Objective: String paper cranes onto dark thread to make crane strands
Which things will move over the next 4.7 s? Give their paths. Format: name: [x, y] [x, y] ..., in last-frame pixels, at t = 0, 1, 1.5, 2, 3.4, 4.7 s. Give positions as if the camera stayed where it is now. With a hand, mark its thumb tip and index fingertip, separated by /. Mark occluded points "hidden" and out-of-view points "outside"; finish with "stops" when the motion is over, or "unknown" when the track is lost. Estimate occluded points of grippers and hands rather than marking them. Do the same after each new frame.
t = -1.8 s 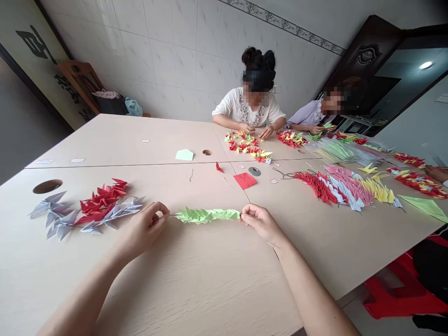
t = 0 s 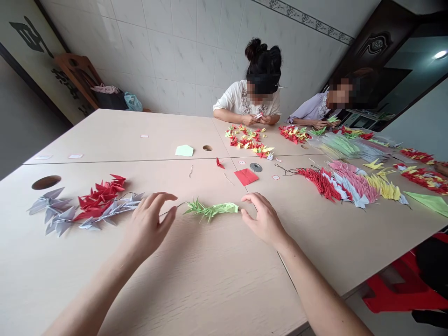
green paper crane strand: [211, 209] [210, 214] [209, 214] [212, 214] [204, 212] [203, 214]
left hand: [176, 207]/[177, 200] [210, 217]/[209, 212] [207, 217]/[209, 213] [204, 217]/[206, 209] [199, 212]/[202, 210] [203, 220]/[199, 213]
right hand: [243, 212]/[239, 204] [217, 215]/[214, 213] [217, 214]/[214, 215] [228, 225]/[222, 211] [213, 212]/[210, 211] [213, 214]/[211, 214]

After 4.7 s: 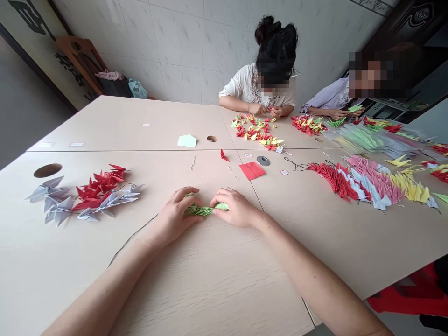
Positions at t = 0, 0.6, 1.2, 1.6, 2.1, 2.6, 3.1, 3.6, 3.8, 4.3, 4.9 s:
green paper crane strand: [204, 210] [202, 209] [206, 211] [207, 210] [201, 206] [198, 211] [196, 205] [204, 204] [204, 206] [205, 207] [206, 203]
left hand: [203, 216]/[200, 208] [203, 212]/[203, 209] [203, 212]/[205, 205] [219, 231]/[216, 197] [221, 234]/[219, 201] [168, 186]/[168, 193] [164, 204]/[185, 189] [181, 206]/[184, 207] [184, 211]/[190, 198] [188, 218]/[193, 204] [181, 204]/[183, 214]
right hand: [214, 210]/[212, 210] [221, 214]/[214, 209] [217, 209]/[213, 207] [234, 203]/[220, 194] [217, 248]/[214, 206] [232, 208]/[226, 205] [196, 209]/[190, 205] [196, 213]/[194, 205] [196, 210]/[195, 210] [198, 209]/[195, 210] [200, 208]/[195, 203]

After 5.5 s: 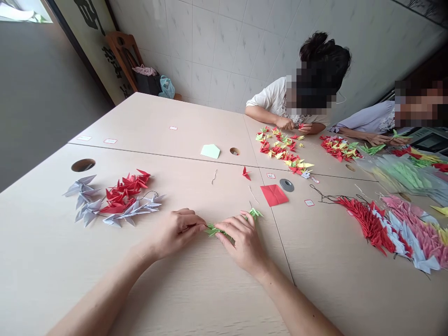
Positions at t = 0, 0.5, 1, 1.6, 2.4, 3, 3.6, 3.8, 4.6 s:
green paper crane strand: [227, 231] [230, 231] [240, 229] [236, 229] [257, 236] [280, 239] stops
left hand: [202, 225]/[205, 231] [190, 205]/[191, 204] [240, 249]/[236, 209] [216, 233]/[217, 201] [203, 237]/[209, 215] [199, 256]/[207, 236] stops
right hand: [219, 231]/[214, 229] [217, 232]/[216, 222] [248, 236]/[248, 209] [275, 209]/[261, 207] [287, 236]/[279, 240] [309, 240]/[301, 242] [307, 237]/[301, 238] stops

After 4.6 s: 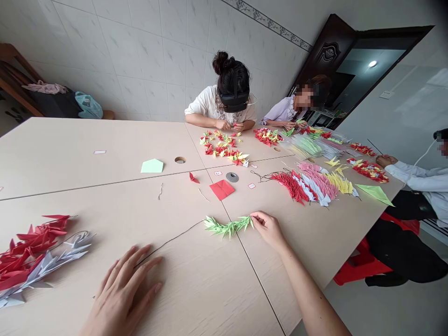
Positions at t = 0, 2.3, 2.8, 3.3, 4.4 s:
green paper crane strand: [229, 228] [278, 185] [275, 184] [273, 181] [279, 192]
pale blue paper crane strand: [27, 281] [27, 281] [27, 281] [27, 281] outside
right hand: [252, 218]/[249, 220] [284, 178]/[284, 174] [275, 199]/[279, 185] [266, 189]/[273, 179] [50, 303]/[48, 282]

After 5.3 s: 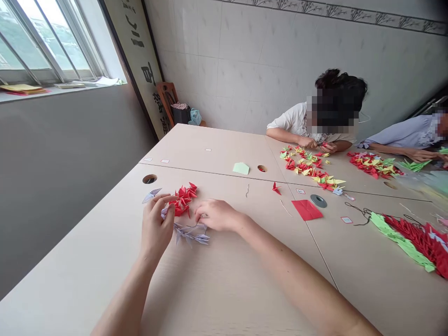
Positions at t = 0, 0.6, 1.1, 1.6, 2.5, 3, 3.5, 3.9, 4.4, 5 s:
pale blue paper crane strand: [178, 232] [226, 247] [243, 249] [258, 282] [256, 262] [256, 248] [257, 252] stops
left hand: [173, 204]/[179, 200] [203, 222]/[207, 223] [237, 260]/[237, 245] [244, 268]/[249, 268] [234, 250]/[236, 245] [286, 273]/[285, 270] [279, 256]/[271, 260] [281, 260]/[274, 264] [280, 258]/[273, 263] [277, 259]/[270, 260]
right hand: [203, 220]/[196, 226] [295, 231]/[290, 234] [313, 218]/[304, 219] [227, 194]/[224, 187] [319, 274]/[315, 278] [299, 267]/[300, 267] [296, 259]/[290, 252] [295, 259]/[291, 256] [295, 257]/[294, 252] [298, 256]/[296, 249]

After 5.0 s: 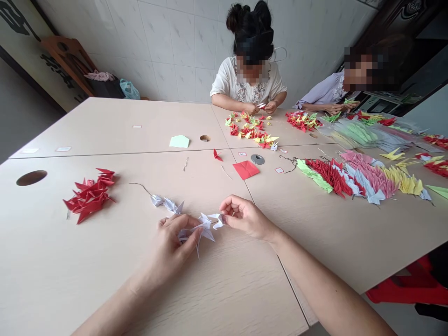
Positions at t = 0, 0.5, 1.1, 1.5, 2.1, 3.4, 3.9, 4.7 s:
left hand: [201, 229]/[199, 231] [205, 237]/[210, 228] [206, 238]/[207, 238] [204, 235]/[204, 238] [200, 233]/[203, 235] [196, 237]/[202, 237] [194, 224]/[199, 226] [202, 229]/[202, 221]
right hand: [221, 219]/[221, 213] [218, 229]/[216, 225] [214, 231]/[212, 229] [212, 240]/[209, 230] [221, 222]/[215, 226] [219, 228]/[214, 234] [218, 217]/[215, 219] [218, 220]/[214, 222]

